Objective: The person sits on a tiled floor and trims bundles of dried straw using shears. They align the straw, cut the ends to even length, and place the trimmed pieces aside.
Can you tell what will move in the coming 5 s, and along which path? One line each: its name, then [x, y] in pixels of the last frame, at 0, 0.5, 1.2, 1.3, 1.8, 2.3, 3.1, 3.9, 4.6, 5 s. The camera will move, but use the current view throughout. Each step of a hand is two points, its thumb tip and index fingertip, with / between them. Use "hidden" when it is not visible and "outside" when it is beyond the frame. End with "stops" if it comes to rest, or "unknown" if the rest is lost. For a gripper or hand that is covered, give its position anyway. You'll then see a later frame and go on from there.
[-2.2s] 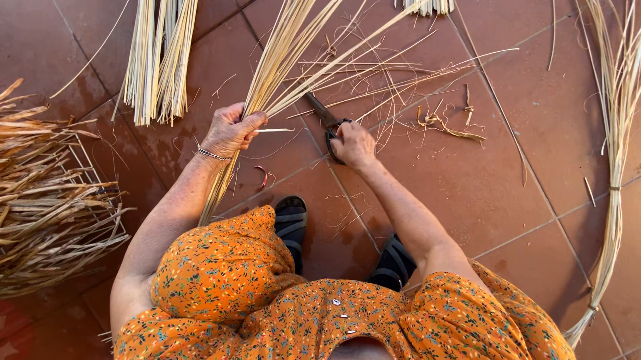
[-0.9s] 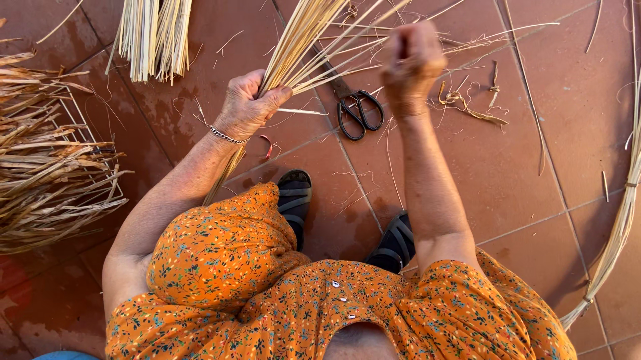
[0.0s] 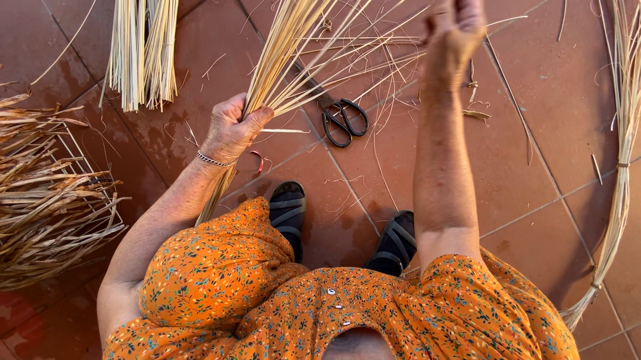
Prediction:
long bundle of pale dried straw: [272, 66] [275, 68] [295, 60] [298, 59] [316, 24] [294, 50] [278, 63] [281, 64] stops
left hand: [270, 111]/[265, 115] [271, 117]/[267, 119] [286, 105]/[283, 112] [289, 105]/[285, 111] [298, 84]/[298, 86] [283, 89]/[284, 92] [276, 98]/[272, 97] [280, 102]/[277, 96] [285, 113]/[279, 98] [282, 114]/[280, 94]
right hand: outside/[436, 3] outside outside [362, 25]/outside [306, 54]/[310, 58] [350, 27]/[346, 38] [368, 31]/[369, 33] [308, 81]/[307, 75] [316, 93]/[310, 91] [302, 99]/[300, 98]

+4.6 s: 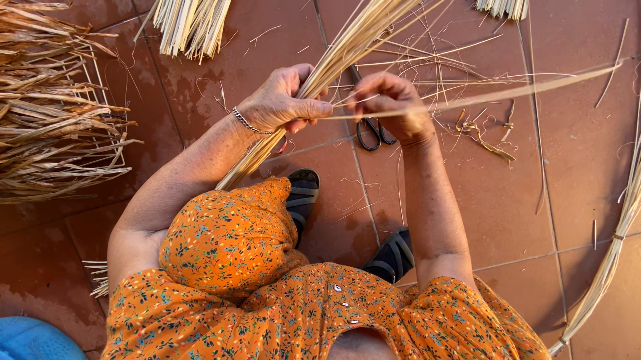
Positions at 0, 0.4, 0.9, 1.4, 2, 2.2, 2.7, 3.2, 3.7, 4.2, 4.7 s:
long bundle of pale dried straw: [339, 57] [341, 59] [325, 51] [328, 56] [313, 46] [306, 39] [288, 14] [271, 11] [291, 5] [303, 5] [296, 20]
black-handled metal shears: [369, 122] [369, 122] [369, 122] [369, 122] [364, 102] [366, 103] [363, 100] [317, 113] [325, 101] [375, 82] [426, 70]
left hand: [328, 107]/[324, 91] [325, 107]/[326, 87] [319, 89]/[315, 89] [322, 88]/[317, 83] [308, 84]/[307, 69] [302, 75]/[298, 53] [284, 45]/[284, 39] [274, 31]/[272, 20] [289, 33]/[286, 31] [283, 40]/[286, 45] [278, 55]/[271, 58]
right hand: [364, 96]/[358, 92] [347, 97]/[344, 96] [341, 105]/[342, 107] [334, 96]/[336, 96] [353, 130]/[361, 120] [365, 137]/[373, 118] [367, 120]/[380, 101] [342, 125]/[321, 109] [334, 115]/[328, 99] [364, 98]/[378, 71] [404, 87]/[415, 52]

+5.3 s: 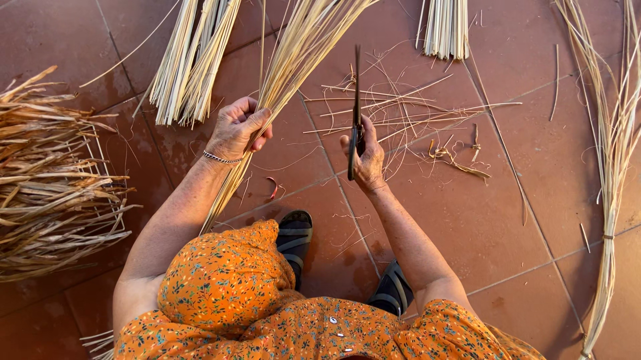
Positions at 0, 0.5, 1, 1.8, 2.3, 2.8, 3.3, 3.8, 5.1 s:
long bundle of pale dried straw: [281, 80] [289, 85] [284, 90] [287, 79] [290, 95] [307, 127] [313, 135] [311, 126] [311, 132]
black-handled metal shears: [357, 122] [369, 119] [343, 126] [326, 140] [427, 77] [486, 69] [493, 65] [474, 71] [437, 80]
left hand: [267, 110]/[264, 116] [272, 108]/[276, 121] [263, 100]/[273, 117] [262, 102]/[269, 118] [266, 125]/[266, 136] [274, 157]/[275, 168] [278, 165]/[277, 176] [277, 163]/[276, 170] [276, 170]/[274, 177]
right hand: [341, 137]/[361, 114] [352, 143]/[373, 113] [338, 144]/[343, 122] [324, 166]/[328, 130] [436, 115]/[415, 80] [502, 85]/[473, 76] [497, 77]/[474, 72] [487, 101]/[469, 62] [440, 89]/[420, 92]

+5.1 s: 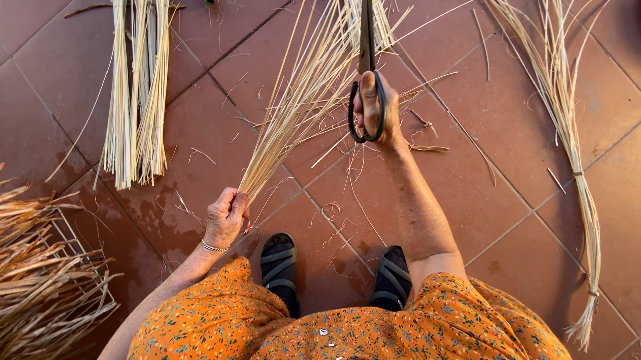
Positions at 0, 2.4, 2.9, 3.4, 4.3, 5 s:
long bundle of pale dried straw: [269, 150] [265, 169] [227, 145] [213, 133] [249, 149] [298, 127]
black-handled metal shears: [367, 68] [502, 47] [430, 65] [413, 79] [348, 136] [348, 136]
left hand: [245, 196]/[246, 202] [224, 219]/[226, 228] [202, 196]/[200, 202] [190, 183]/[195, 197] [286, 94]/[273, 93] [284, 146]/[282, 144]
right hand: [369, 75]/[357, 83] outside/[528, 3] [435, 71]/[421, 61] [400, 78]/[404, 75] [261, 180]/[259, 152] [323, 90]/[316, 85]

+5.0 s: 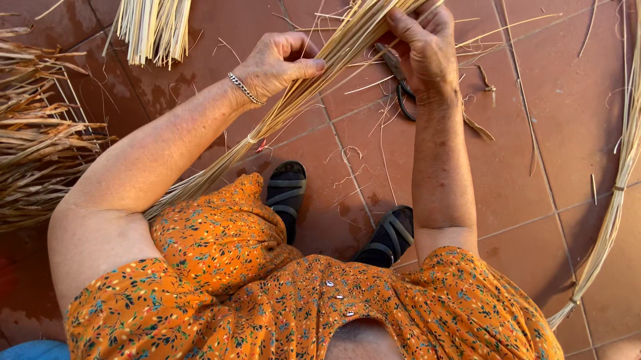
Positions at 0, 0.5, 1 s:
left hand: [322, 67]/[319, 64] [314, 47]/[310, 48] [315, 45]/[311, 43]
right hand: [393, 6]/outside [372, 18]/outside [381, 17]/outside

